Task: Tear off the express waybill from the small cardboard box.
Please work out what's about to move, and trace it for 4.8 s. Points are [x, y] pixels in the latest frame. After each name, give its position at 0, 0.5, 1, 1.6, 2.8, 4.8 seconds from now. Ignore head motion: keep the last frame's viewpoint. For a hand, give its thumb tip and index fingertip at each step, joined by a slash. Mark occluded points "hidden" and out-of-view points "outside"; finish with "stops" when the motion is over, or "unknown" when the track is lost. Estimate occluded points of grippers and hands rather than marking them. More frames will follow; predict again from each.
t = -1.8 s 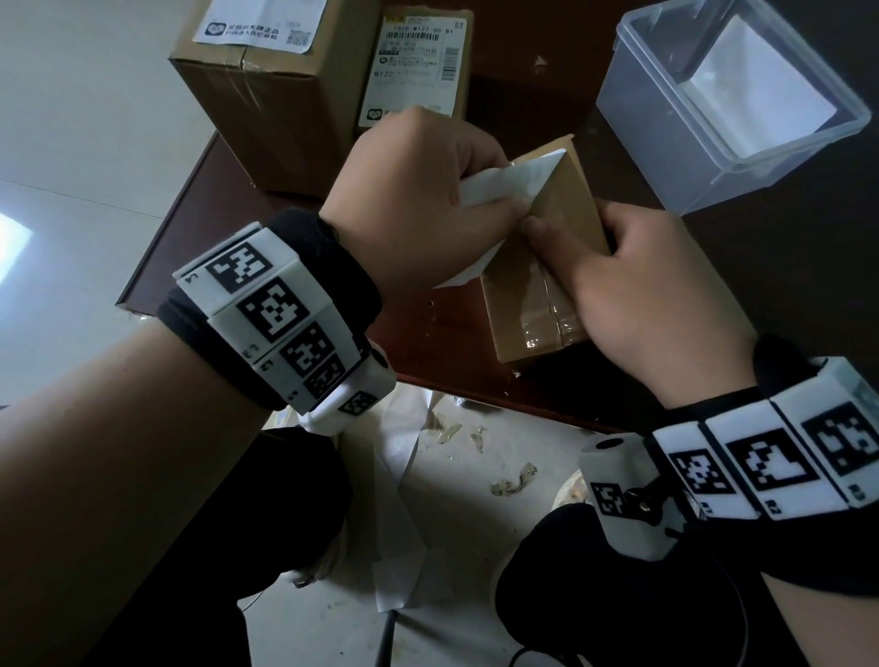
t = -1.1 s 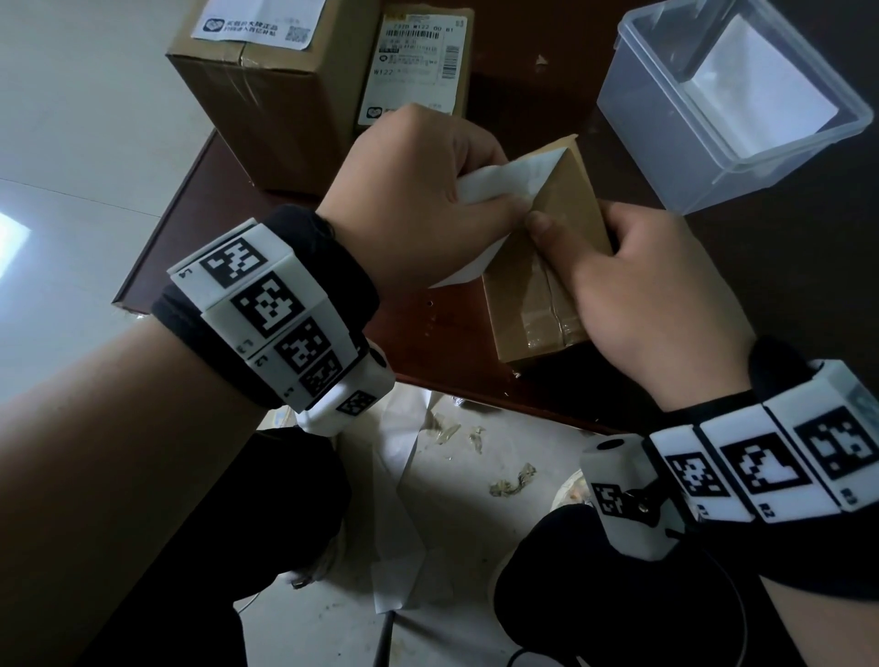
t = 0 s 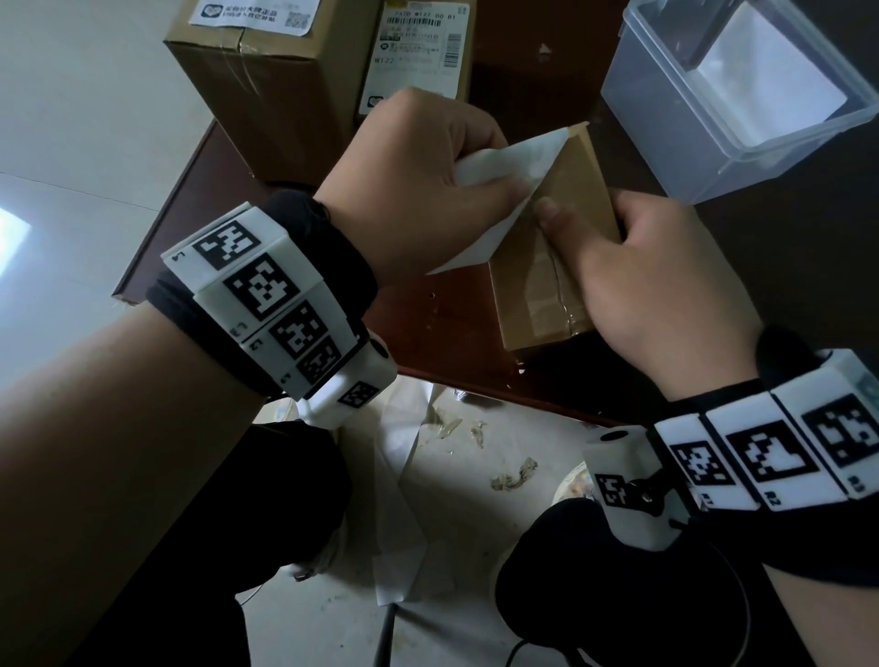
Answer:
small taped brown cardboard box: [552, 241] [554, 242] [555, 247] [562, 244] [562, 254] [539, 254]
white printed express waybill: [500, 186] [499, 184] [498, 184] [498, 184] [487, 192] [454, 249]
left hand: [525, 167]/[498, 193] [522, 172]/[499, 187] [521, 169]/[500, 186] [520, 168]/[501, 183] [512, 161]/[496, 178] [551, 185]/[506, 216]
right hand: [549, 193]/[556, 235] [550, 191]/[558, 236] [566, 184]/[627, 98] [581, 183]/[726, 75] [582, 189]/[617, 125] [546, 216]/[587, 118]

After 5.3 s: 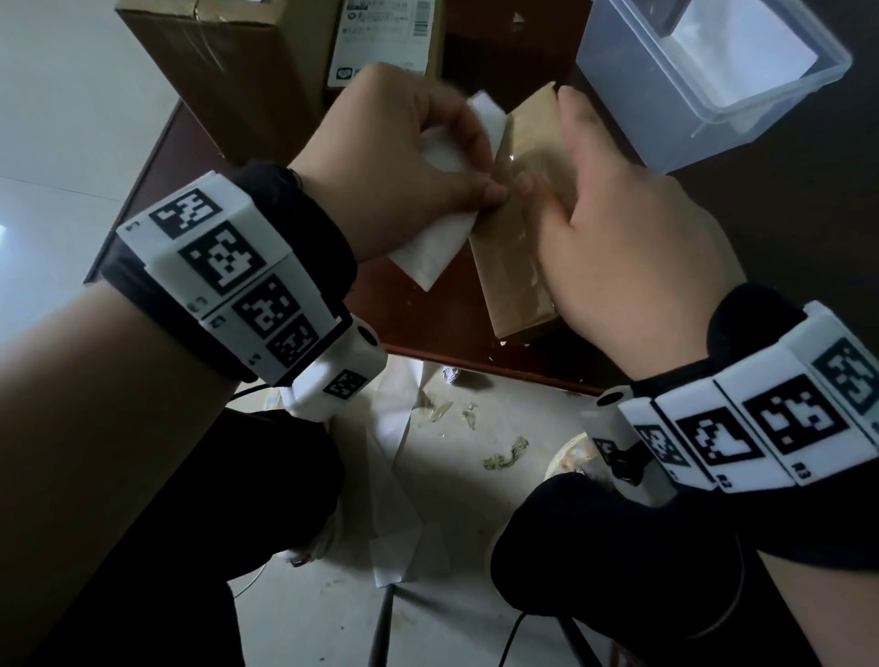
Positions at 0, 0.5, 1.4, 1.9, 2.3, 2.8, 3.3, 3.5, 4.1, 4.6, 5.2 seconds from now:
small taped brown cardboard box: [522, 217] [515, 217] [514, 213] [513, 213] [513, 213] [514, 212] [515, 212] [515, 211] [517, 213] [520, 213] [549, 206]
white printed express waybill: [450, 186] [451, 172] [456, 149] [448, 149] [445, 149] [439, 148] [442, 147] [437, 145] [436, 146] [436, 145] [420, 92]
left hand: [515, 182]/[476, 163] [503, 168]/[464, 149] [481, 142]/[465, 136] [475, 145]/[466, 134] [475, 140]/[469, 135] [468, 139]/[467, 133] [458, 137]/[449, 92] [455, 140]/[428, 119] [454, 141]/[432, 127] [458, 135]/[432, 116] [453, 80]/[429, 70]
right hand: [536, 169]/[575, 77] [532, 174]/[572, 81] [532, 169]/[571, 87] [537, 171]/[575, 88] [534, 172]/[570, 90] [533, 171]/[564, 92] [533, 171]/[566, 87] [535, 170]/[567, 89] [534, 172]/[564, 97] [544, 170]/[582, 86] [555, 151]/[581, 128]

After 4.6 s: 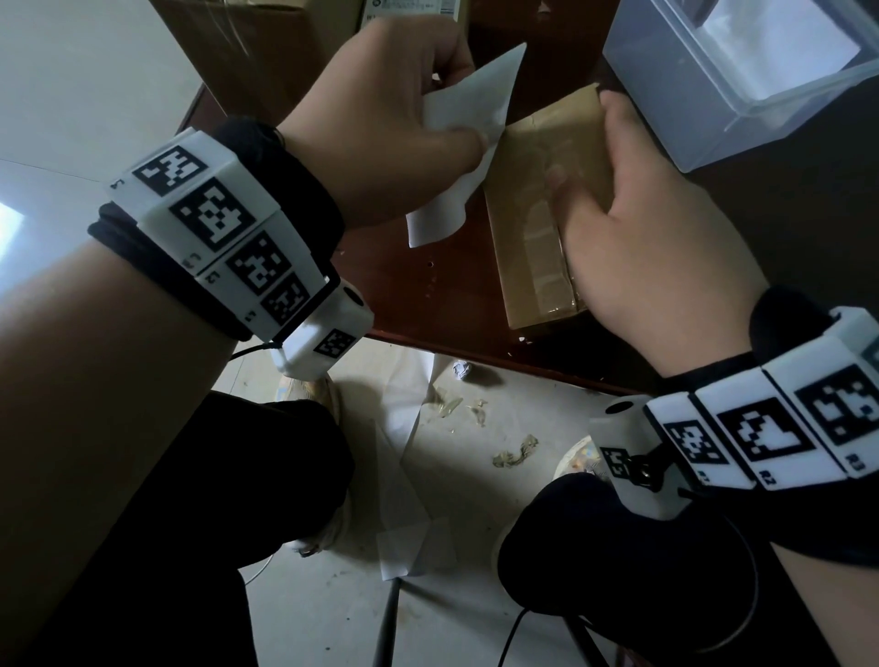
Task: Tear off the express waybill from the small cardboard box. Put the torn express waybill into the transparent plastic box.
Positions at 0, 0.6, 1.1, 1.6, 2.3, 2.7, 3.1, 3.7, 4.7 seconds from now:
small taped brown cardboard box: [545, 206] [575, 200] [573, 233] stops
white printed express waybill: [461, 135] [448, 80] [554, 68] [586, 96] [659, 68] [665, 89] [611, 99] outside outside
left hand: [485, 124]/[459, 105] [484, 67]/[458, 57] [507, 114]/[481, 130] [573, 108]/[521, 110] [577, 185]/[514, 134] [592, 36]/[565, 72] outside outside outside
right hand: [571, 162]/[614, 76] [584, 143]/[609, 121] [533, 95]/[518, 124] [593, 112]/[577, 111] [749, 60]/[719, 138] [618, 89]/[687, 23] [576, 178]/outside outside [856, 26]/[862, 4]

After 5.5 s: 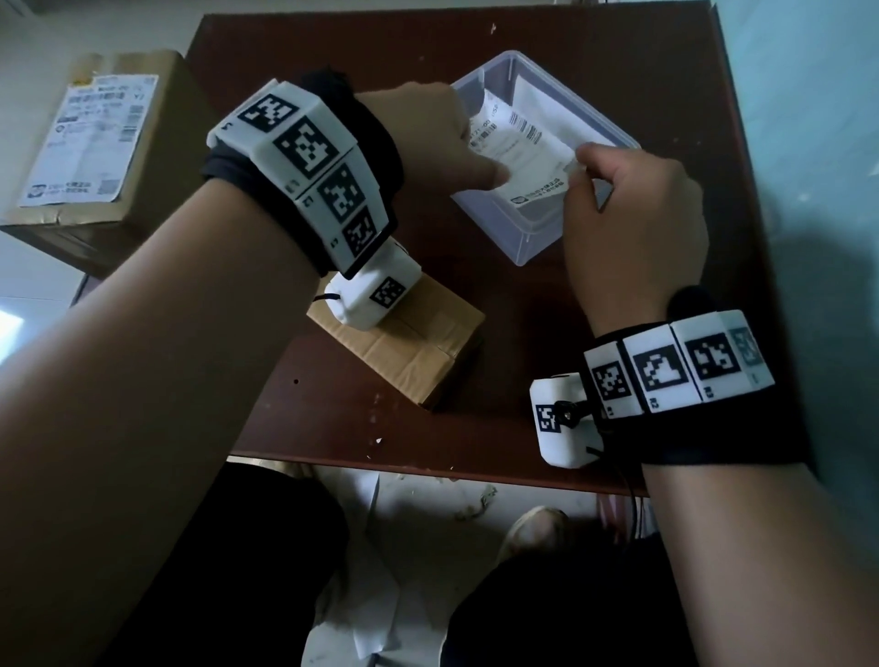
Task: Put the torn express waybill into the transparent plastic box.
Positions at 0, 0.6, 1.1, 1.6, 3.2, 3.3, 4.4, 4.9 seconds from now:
white printed express waybill: [519, 154] [496, 171] [493, 185] [500, 175] [498, 194] [498, 199] hidden [479, 182]
left hand: [502, 160]/[446, 176] [503, 166]/[458, 189] [470, 162]/[459, 175] [500, 168]/[427, 189] [508, 173]/[479, 198] [502, 168]/[477, 189] unknown
right hand: [590, 162]/[581, 174] [513, 183]/[504, 182] [505, 203]/[502, 205] [505, 204]/[519, 222] [506, 183]/[513, 206] [518, 180]/[518, 194] unknown

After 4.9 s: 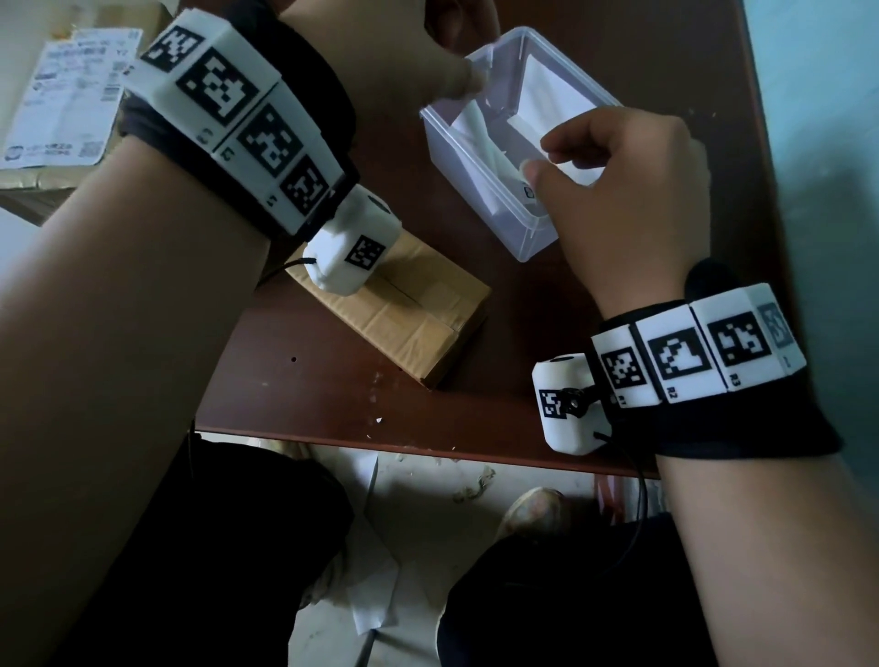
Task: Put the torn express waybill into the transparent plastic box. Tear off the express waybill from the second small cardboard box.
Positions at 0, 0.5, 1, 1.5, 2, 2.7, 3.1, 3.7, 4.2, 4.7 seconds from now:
small taped brown cardboard box: [404, 301] [404, 301] [404, 301] [396, 295] [369, 257] [403, 217] [425, 186] [426, 181] [427, 176] [414, 104]
transparent plastic box: [525, 140] [525, 140] [525, 140] [525, 140] [525, 140] [530, 154] [541, 173] [598, 177] stops

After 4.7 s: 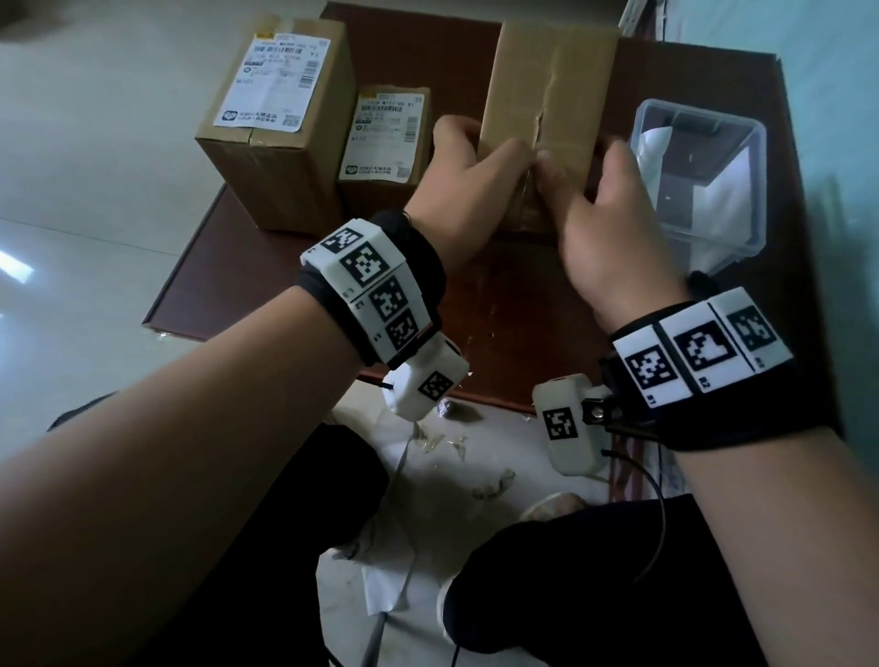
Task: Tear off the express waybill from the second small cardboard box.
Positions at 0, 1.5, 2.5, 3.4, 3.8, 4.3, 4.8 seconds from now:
small taped brown cardboard box: [547, 124] [579, 168] [572, 176] [560, 178] [560, 162] [597, 184] [557, 189]
left hand: [521, 143]/[489, 134] [526, 165]/[523, 177] [537, 164]/[519, 178] [534, 155]/[513, 182] [546, 164]/[520, 181] [554, 211]/[539, 172] [541, 159]/[505, 177]
right hand: [546, 142]/[577, 132] [586, 170]/[615, 173] [575, 203]/[607, 172] [538, 246]/[584, 165] [529, 227]/[609, 146] [599, 163]/[604, 167] [558, 199]/[587, 163]

